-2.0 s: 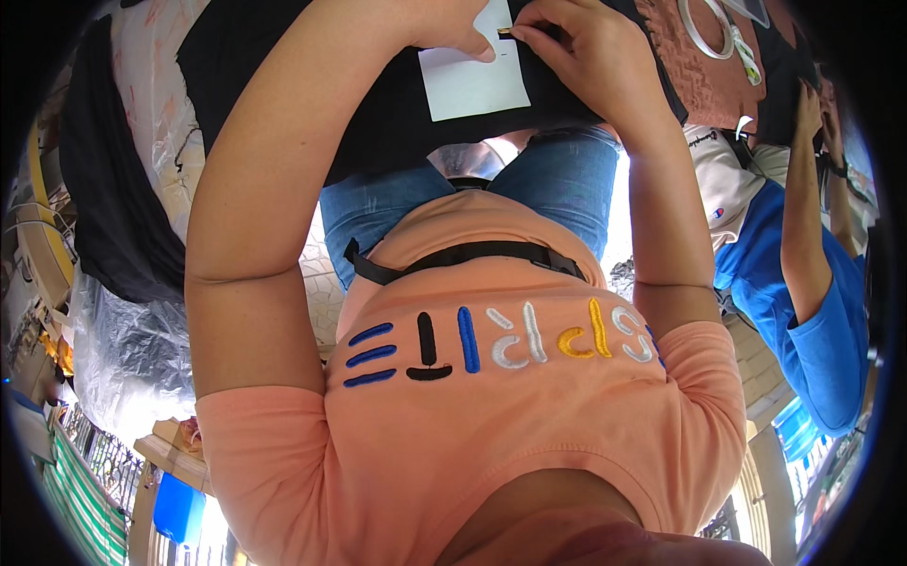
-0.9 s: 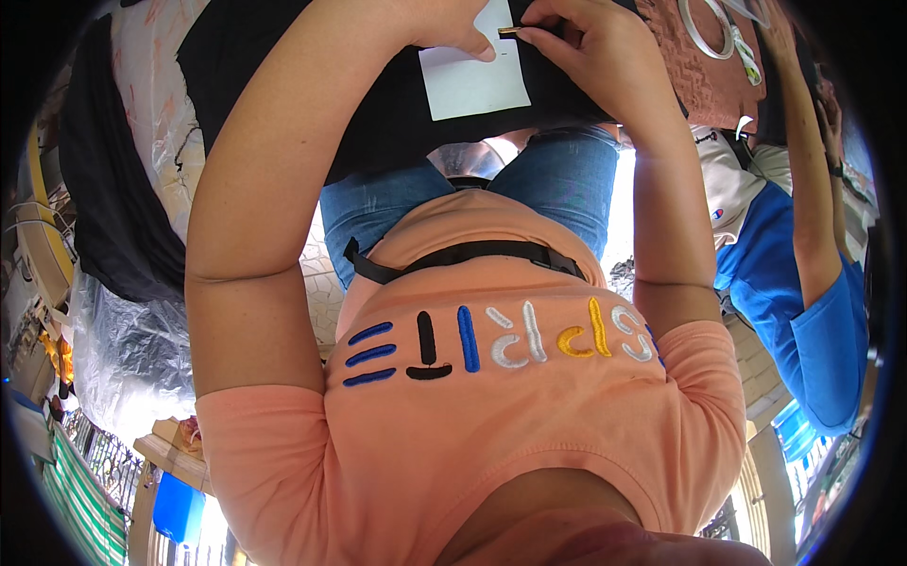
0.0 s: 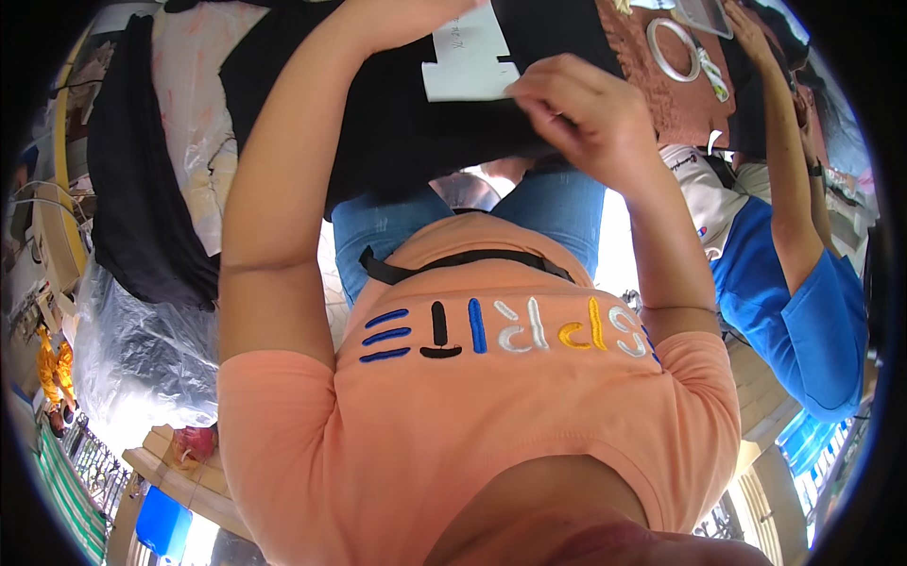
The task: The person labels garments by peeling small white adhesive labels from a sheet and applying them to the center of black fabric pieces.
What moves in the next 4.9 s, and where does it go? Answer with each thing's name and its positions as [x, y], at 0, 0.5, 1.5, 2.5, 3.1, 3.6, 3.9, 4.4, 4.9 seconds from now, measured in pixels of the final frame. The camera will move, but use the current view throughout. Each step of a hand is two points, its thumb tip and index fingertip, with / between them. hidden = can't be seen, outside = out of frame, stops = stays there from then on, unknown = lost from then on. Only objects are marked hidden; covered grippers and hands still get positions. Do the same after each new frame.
white adhesive strip: [714, 139] [714, 139] [714, 139] [685, 53] [651, 44] [499, 112] [500, 107] [510, 83] [514, 46]
left hand: outside [347, 193]/[348, 174] [459, 88]/[476, 68] [434, 85]/[452, 62] [436, 103]/[449, 76] [495, 93]/[507, 80] [495, 90]/[508, 77] [488, 76]/[500, 69] [497, 23]/[494, 16]
right hand: [525, 102]/[522, 87] outside [572, 52]/[562, 30] [689, 57]/[692, 43] [659, 63]/[663, 50] [546, 138]/[517, 103] [537, 135]/[524, 112] [547, 129]/[531, 94] [534, 78]/[526, 60]

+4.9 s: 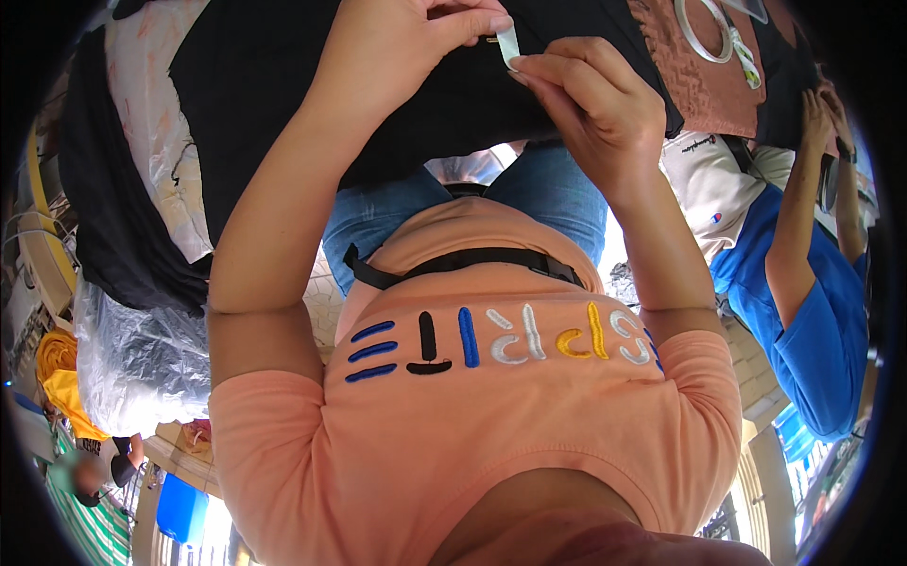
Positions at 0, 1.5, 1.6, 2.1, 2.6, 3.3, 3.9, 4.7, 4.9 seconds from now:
white adhesive strip: [507, 45] [492, 25] [491, 25] [496, 31] [499, 36] [502, 33] [496, 21] stops
left hand: [491, 23]/[487, 16] [480, 4]/outside [479, 2]/outside [454, 43]/[489, 17] [424, 61]/[495, 34] [441, 62]/[501, 39] [542, 129]/[635, 118] [634, 378]/[666, 364] [431, 54]/[460, 20]
right hand: [529, 77]/[520, 59] [507, 47]/[515, 44] [507, 48]/[515, 42] [506, 49]/[508, 36] [527, 72]/[522, 53] [529, 21]/[523, 7] outside [600, 19]/outside [543, 39]/[539, 16]

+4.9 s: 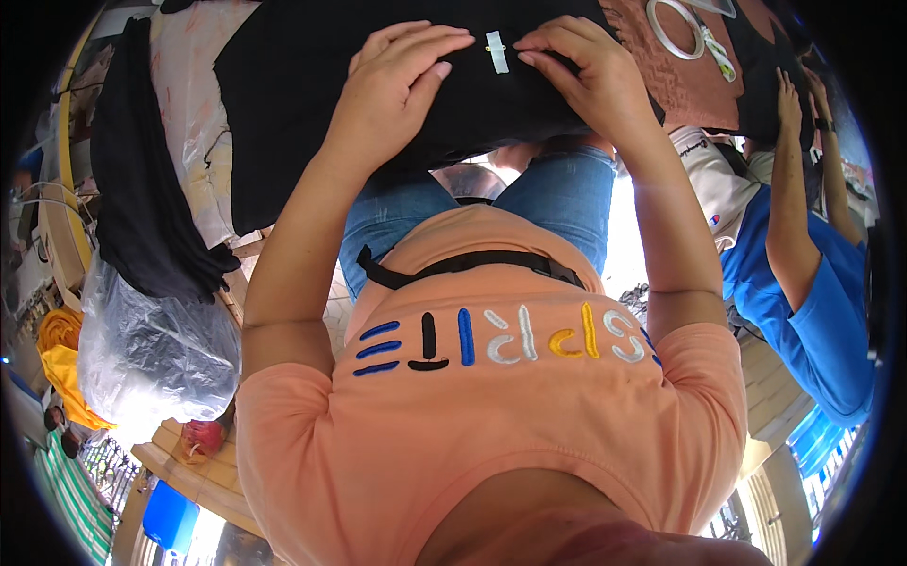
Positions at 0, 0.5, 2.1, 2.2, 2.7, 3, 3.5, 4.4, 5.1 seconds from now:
black garment piece: [446, 92] [446, 92] [446, 92] [446, 92] [446, 92] [446, 92] [403, 76] [396, 46] [396, 46]
left hand: [445, 69]/[467, 44] [477, 59]/[476, 43] [465, 85]/[492, 48] [465, 91]/[491, 50] [471, 110]/[499, 71] [380, 7]/outside [234, 23]/[227, 24] [425, 62]/[429, 21] [469, 96]/[481, 55]
right hand: [528, 59]/[524, 41] [513, 52]/[509, 41] [508, 76]/[508, 63] [509, 73]/[509, 61] [569, 48]/[570, 30] outside outside [551, 6]/outside [530, 20]/[521, 3]

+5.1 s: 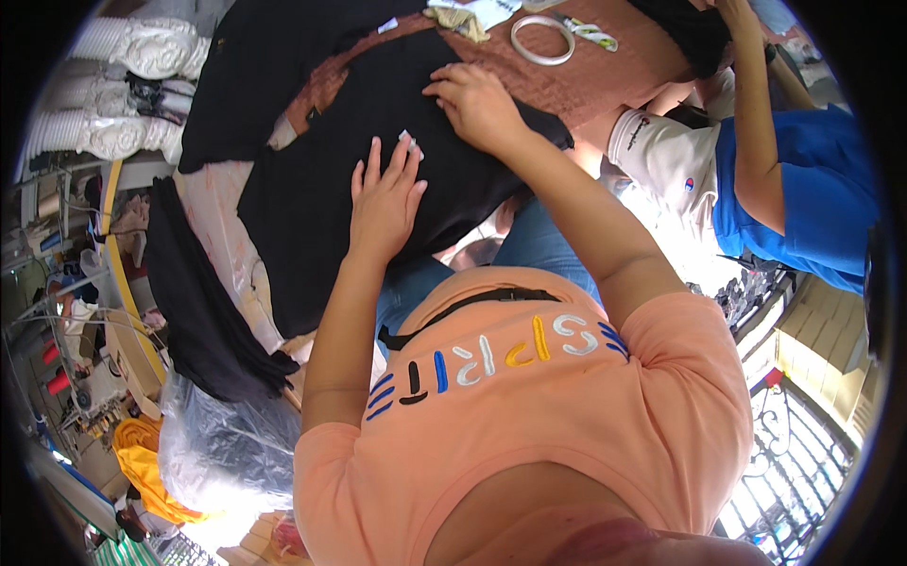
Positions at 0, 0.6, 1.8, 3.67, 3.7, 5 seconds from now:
left hand: [420, 186]/[416, 151] [419, 198]/[418, 167] [410, 60]/[396, 40] [406, 120]/[402, 115] [403, 121]/[398, 115] [329, 231]/[322, 216]
right hand: [439, 105]/[427, 94] [469, 11]/[476, 3] [397, 1]/[379, 18] [419, 88]/[408, 90] [421, 85]/[410, 87] outside

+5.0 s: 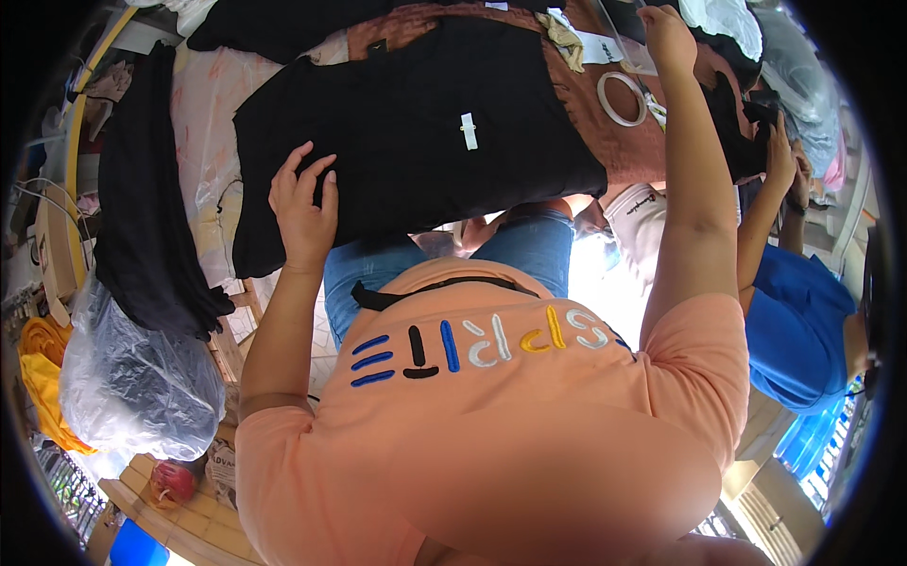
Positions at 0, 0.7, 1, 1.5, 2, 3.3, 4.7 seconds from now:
black thread spool: hidden hidden hidden hidden hidden [652, 87] [514, 144]
left hand: [331, 178]/[331, 159] [327, 183]/[334, 169] [336, 179]/[343, 164] [441, 188]/[444, 154] [426, 140]/[422, 102] [541, 401]/[597, 339] [491, 198]/[484, 120]
right hand: [650, 21]/[648, 18] [639, 16]/[644, 14] [753, 64]/[751, 67] [588, 60]/[586, 57] [490, 128]/[471, 115] [589, 111]/[629, 98] [592, 59]/[584, 65]

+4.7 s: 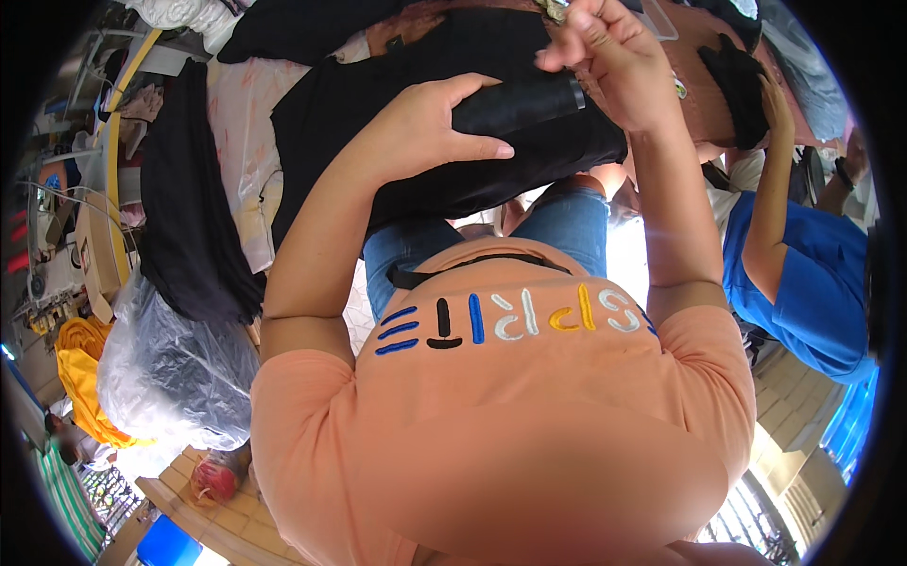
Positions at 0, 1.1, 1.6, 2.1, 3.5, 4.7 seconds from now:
black thread spool: [517, 103] [104, 156] hidden hidden [522, 10] [522, 10]
green and white thread snips: [679, 88] [679, 88] hidden hidden [525, 39] hidden
left hand: [505, 156]/[492, 91] [132, 130]/[104, 160] [523, 30]/outside [525, 51]/[495, 17] [503, 55]/[492, 49] [415, 95]/[412, 91]
right hand: [573, 18]/[567, 24] [702, 211]/[706, 212] unknown

